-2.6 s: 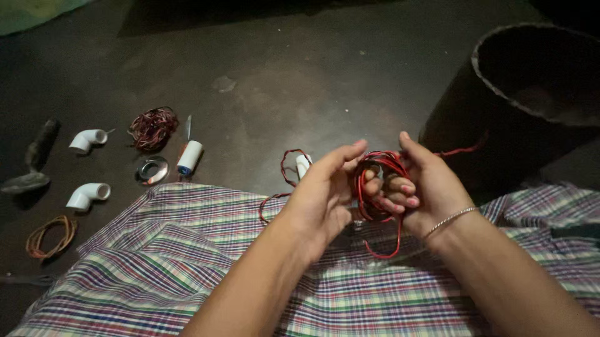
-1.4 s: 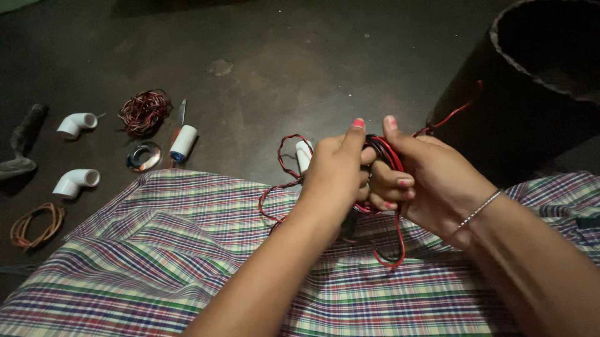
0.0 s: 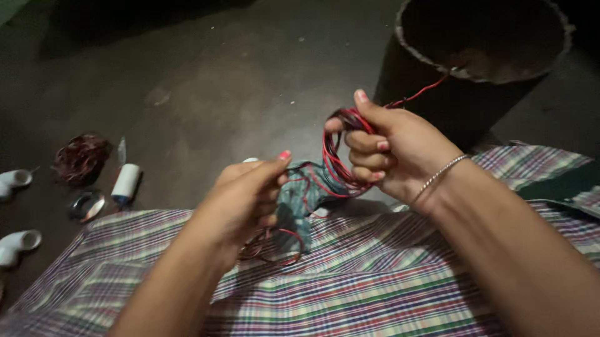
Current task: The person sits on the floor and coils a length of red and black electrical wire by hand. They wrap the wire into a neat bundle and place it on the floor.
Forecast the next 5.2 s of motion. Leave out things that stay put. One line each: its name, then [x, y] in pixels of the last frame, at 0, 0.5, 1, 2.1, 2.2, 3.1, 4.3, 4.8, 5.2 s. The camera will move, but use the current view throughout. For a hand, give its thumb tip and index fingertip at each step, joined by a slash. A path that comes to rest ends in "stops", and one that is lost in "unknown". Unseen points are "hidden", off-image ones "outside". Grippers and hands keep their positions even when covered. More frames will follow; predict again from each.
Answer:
red and black electrical wire: [347, 152] [332, 193] [321, 181] [345, 123] [352, 120] [455, 59] [352, 133] [343, 144] [322, 180]
left hand: [288, 154]/[281, 181] [292, 169]/[291, 191] [295, 180]/[300, 185] [348, 225]/[332, 232] [339, 218]/[322, 222] [164, 205]/[158, 172] [249, 177]/[244, 173] [310, 186]/[283, 208] [277, 157]/[261, 173]
right hand: [362, 93]/[331, 132] [306, 152]/[304, 201] [310, 154]/[316, 198] [373, 89]/[334, 94] [381, 87]/[341, 89] [504, 31]/[466, 12] [378, 95]/[339, 101] [364, 105]/[324, 117] [314, 147]/[322, 176]

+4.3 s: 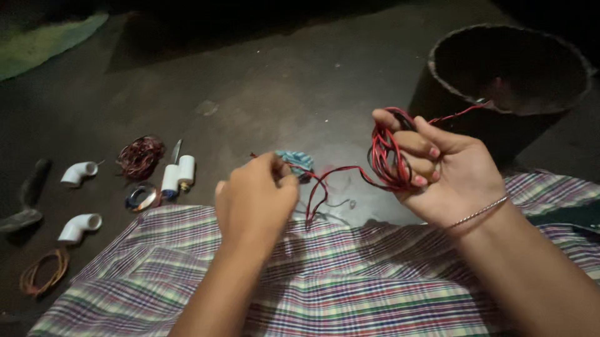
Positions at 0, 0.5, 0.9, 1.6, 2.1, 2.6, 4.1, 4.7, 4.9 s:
red and black electrical wire: [391, 150] [381, 159] [357, 190] [366, 167] [420, 142] [423, 137] [370, 184] [361, 184] [353, 183]
left hand: [289, 180]/[283, 176] [346, 195]/[317, 212] [318, 165]/[300, 177] [359, 202]/[359, 182] [365, 223]/[346, 240] [274, 217]/[263, 211] [354, 179]/[357, 181] [342, 138]/[349, 161] [350, 142]/[348, 166]
right hand: [420, 117]/[382, 120] [406, 125]/[366, 132] [354, 159]/[358, 187] [366, 154]/[340, 168] [458, 108]/[420, 109] [471, 99]/[444, 104] [389, 134]/[379, 166] [376, 150]/[355, 175] [368, 156]/[348, 174]

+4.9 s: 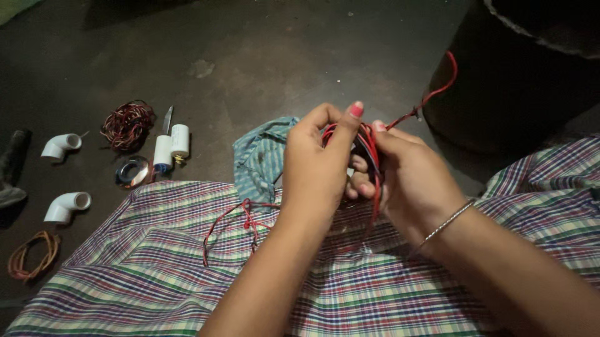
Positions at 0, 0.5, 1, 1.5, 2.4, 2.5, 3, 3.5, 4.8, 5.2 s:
red and black electrical wire: [360, 155] [361, 169] [360, 161] [368, 147] [355, 155] [353, 155] [359, 156] [348, 165] [427, 109] [397, 132]
left hand: [357, 107]/[354, 135] [363, 119]/[339, 132] [358, 119]/[355, 132] [352, 104]/[376, 116] [335, 109]/[358, 112] [336, 107]/[361, 110] [348, 109]/[359, 128] [338, 113]/[337, 113] [386, 188]/[358, 233] [336, 154]/[310, 171]
right hand: [377, 124]/[354, 145] [359, 129]/[343, 168] [371, 124]/[368, 152] [386, 116]/[376, 141] [375, 111]/[361, 141] [373, 112]/[360, 141] [387, 100]/[350, 154] [361, 117]/[337, 155] [462, 70]/[456, 90] [426, 80]/[410, 114]

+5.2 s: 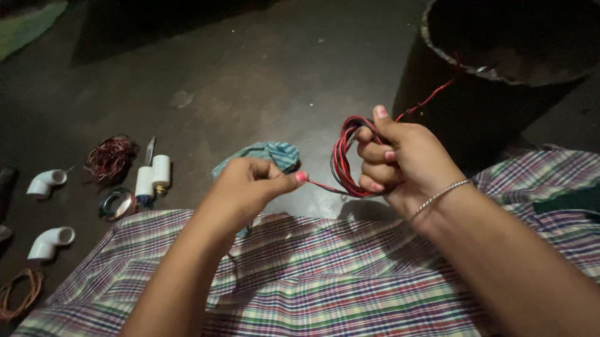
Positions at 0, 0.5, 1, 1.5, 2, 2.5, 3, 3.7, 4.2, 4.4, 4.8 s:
red and black electrical wire: [358, 156] [339, 192] [330, 167] [346, 142] [362, 126] [354, 138] [342, 155] [342, 155] [348, 159] [350, 164] [333, 186]
left hand: [304, 180]/[279, 198] [309, 171]/[310, 186] [315, 179]/[304, 187] [375, 225]/[365, 215] [386, 253]/[386, 242] [340, 266]/[336, 259] [304, 187]/[275, 138] [365, 207]/[337, 176] [337, 221]/[338, 242] [325, 210]/[290, 239] [300, 180]/[289, 195]
right hand: [380, 107]/[367, 140] [329, 152]/[333, 191] [326, 156]/[338, 189] [356, 120]/[341, 132] [371, 107]/[358, 112] [369, 118]/[349, 121] [351, 121]/[329, 130] [351, 119]/[328, 131] [368, 116]/[343, 133] [368, 112]/[340, 136] [320, 161]/[322, 190]

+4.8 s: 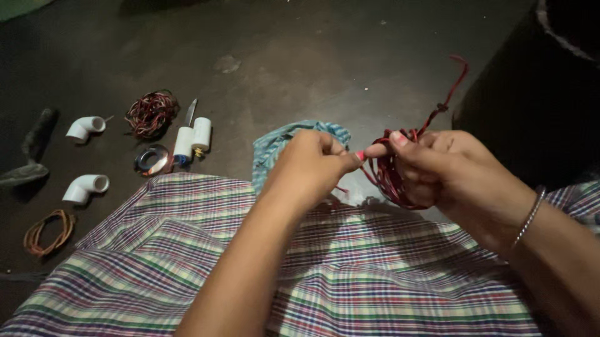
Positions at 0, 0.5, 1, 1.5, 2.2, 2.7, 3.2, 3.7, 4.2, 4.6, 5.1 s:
red and black electrical wire: [396, 170] [385, 167] [390, 155] [431, 125] [448, 117] [418, 155] [400, 182] [409, 184] [401, 180] [387, 175] [382, 168]
left hand: [359, 159]/[343, 172] [346, 145]/[355, 150] [359, 135]/[361, 110] [401, 151]/[405, 152] [392, 193]/[387, 217] [301, 111]/[299, 127] [349, 124]/[335, 136] [407, 144]/[393, 181] [386, 123]/[387, 165] [362, 116]/[379, 147] [351, 108]/[353, 143]
right hand: [389, 141]/[382, 172] [369, 175]/[369, 184] [377, 161]/[371, 176] [430, 109]/[401, 122] [497, 82]/[449, 82] [454, 104]/[424, 130] [422, 123]/[400, 162] [424, 108]/[414, 158] [418, 123]/[398, 161] [418, 133]/[397, 154] [414, 137]/[394, 148]

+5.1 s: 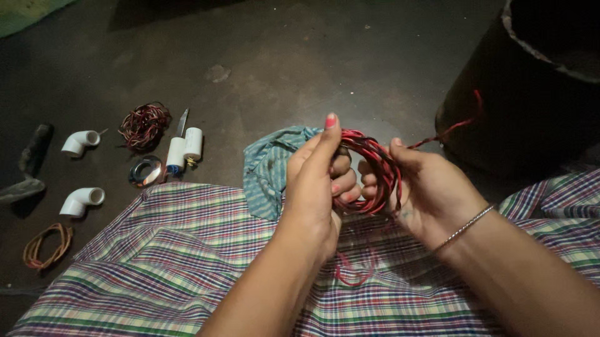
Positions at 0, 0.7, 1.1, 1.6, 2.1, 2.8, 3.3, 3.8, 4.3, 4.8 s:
red and black electrical wire: [366, 173] [365, 191] [351, 188] [355, 185] [367, 175] [368, 175] [369, 182] [372, 200] [388, 187] [375, 197]
left hand: [332, 118]/[335, 151] [353, 137]/[345, 166] [350, 138]/[344, 168] [343, 128]/[349, 158] [365, 135]/[370, 148] [368, 163]/[358, 154] [361, 158]/[366, 155] [331, 119]/[341, 127] [356, 160]/[355, 192] [346, 137]/[336, 151]
right hand: [397, 142]/[378, 154] [392, 151]/[383, 147] [378, 155]/[380, 149] [370, 160]/[364, 138] [372, 155]/[389, 97] [370, 151]/[368, 140] [372, 146]/[367, 149] [370, 158]/[367, 160] [392, 147]/[388, 157] [369, 162]/[359, 154]

